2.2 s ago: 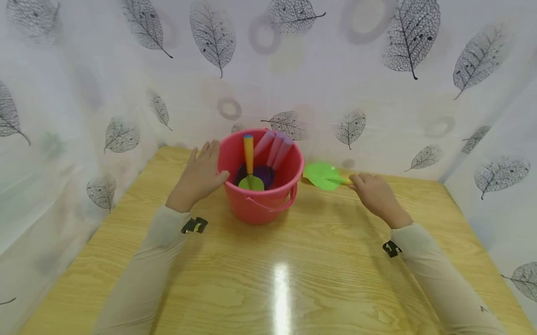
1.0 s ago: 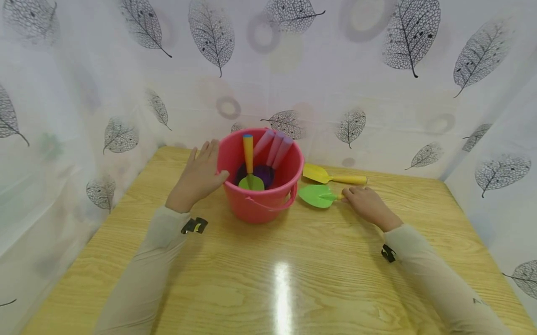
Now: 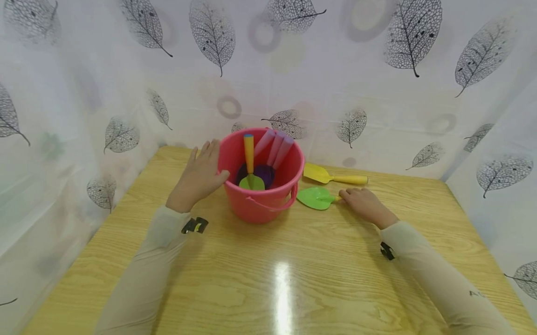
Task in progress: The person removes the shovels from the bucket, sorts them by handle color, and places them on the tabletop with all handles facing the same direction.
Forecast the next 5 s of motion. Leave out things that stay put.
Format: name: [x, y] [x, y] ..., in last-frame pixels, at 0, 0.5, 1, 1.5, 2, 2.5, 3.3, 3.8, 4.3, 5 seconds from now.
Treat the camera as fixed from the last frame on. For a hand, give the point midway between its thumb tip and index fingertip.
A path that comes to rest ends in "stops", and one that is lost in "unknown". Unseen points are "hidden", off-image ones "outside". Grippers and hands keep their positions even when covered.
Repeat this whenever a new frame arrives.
right hand: [343, 202] [342, 203] [342, 203] [344, 208] [343, 213] [343, 213] [341, 213] [340, 209] [343, 205] [353, 186]

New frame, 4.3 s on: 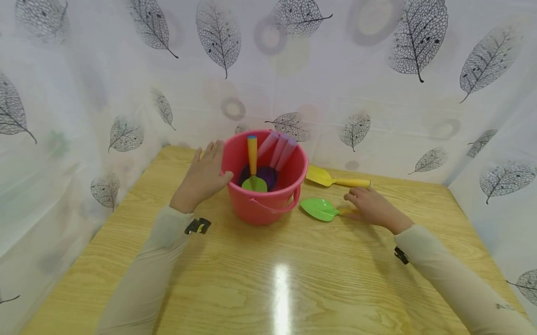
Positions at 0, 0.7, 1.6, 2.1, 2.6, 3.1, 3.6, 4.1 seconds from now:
right hand: [346, 208] [356, 189] [356, 170] [354, 158] [344, 153] [328, 149] [309, 142] [284, 140]

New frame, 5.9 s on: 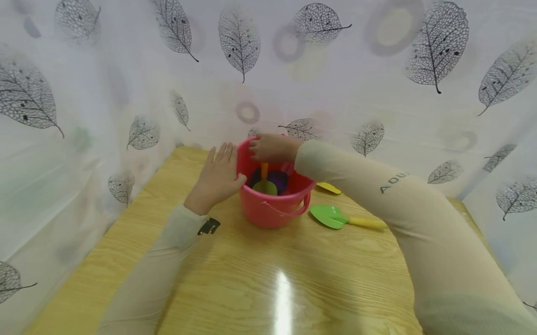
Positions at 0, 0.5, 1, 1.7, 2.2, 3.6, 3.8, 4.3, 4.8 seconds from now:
green shovel with blue-tipped yellow handle: [264, 178] [264, 177] [264, 178] [268, 180] [272, 181] [283, 164] [284, 162] [287, 157] [291, 154]
right hand: [258, 160] [260, 159] [263, 162] [265, 175] [272, 177] [297, 155] [298, 152] [302, 151] [306, 153]

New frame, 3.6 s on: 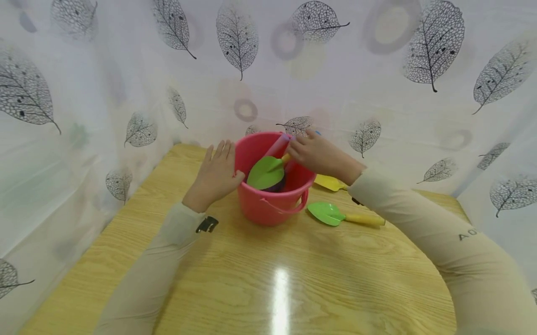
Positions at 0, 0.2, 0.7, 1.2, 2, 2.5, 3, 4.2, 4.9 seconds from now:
green shovel with blue-tipped yellow handle: [281, 162] [282, 159] [285, 155] [289, 152] [296, 149] [302, 151] [309, 154] [351, 166] [357, 181]
right hand: [295, 152] [296, 150] [300, 149] [304, 151] [311, 148] [317, 154] [326, 157] [369, 169] [375, 187]

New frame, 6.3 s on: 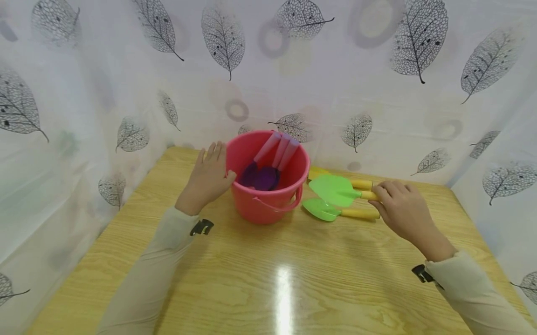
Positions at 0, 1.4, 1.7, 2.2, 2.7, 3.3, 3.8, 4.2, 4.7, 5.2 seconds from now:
green shovel with blue-tipped yellow handle: [357, 194] [347, 218] [346, 220] [346, 225] [343, 230] [342, 234] [342, 235] stops
right hand: [372, 196] [361, 222] [360, 224] [359, 228] [356, 234] [356, 237] [355, 238] stops

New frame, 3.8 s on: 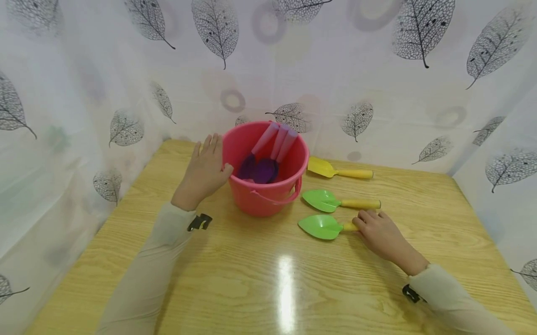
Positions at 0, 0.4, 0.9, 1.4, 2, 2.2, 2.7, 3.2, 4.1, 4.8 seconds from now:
right hand: [355, 230] [356, 234] [356, 235] [354, 234] [354, 231] [355, 232] [359, 222] [359, 199] [319, 151] [282, 138]

